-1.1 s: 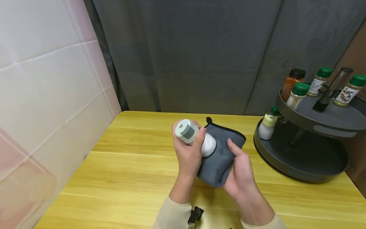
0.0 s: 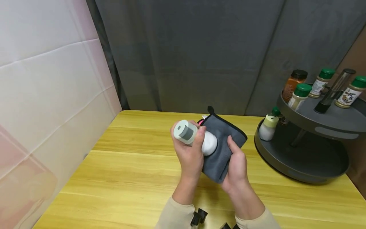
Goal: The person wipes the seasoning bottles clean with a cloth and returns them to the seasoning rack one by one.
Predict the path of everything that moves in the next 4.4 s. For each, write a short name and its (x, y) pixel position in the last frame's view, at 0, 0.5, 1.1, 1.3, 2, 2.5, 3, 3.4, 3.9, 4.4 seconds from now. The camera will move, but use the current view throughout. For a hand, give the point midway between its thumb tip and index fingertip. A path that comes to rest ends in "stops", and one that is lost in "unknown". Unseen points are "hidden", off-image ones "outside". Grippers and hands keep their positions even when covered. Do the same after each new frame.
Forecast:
folded gray cloth with black trim: (221, 146) (222, 148) (220, 152) (223, 145) (223, 145) (225, 146) (220, 154) (221, 148) (224, 166) (244, 173)
right hand: (214, 131) (219, 131) (216, 133) (217, 130) (218, 128) (219, 128) (215, 134) (213, 132) (217, 149) (239, 156)

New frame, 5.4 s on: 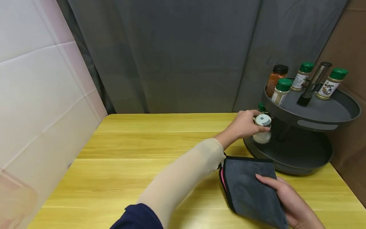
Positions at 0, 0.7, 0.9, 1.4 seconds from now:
white seasoning bottle with pale green and gray cap: (262, 128) (265, 139) (264, 140) (265, 142)
folded gray cloth with black trim: (252, 190) (250, 191) (248, 190) (235, 175)
left hand: (256, 123) (259, 133) (254, 125) (210, 115)
right hand: (245, 172) (243, 171) (239, 170) (228, 159)

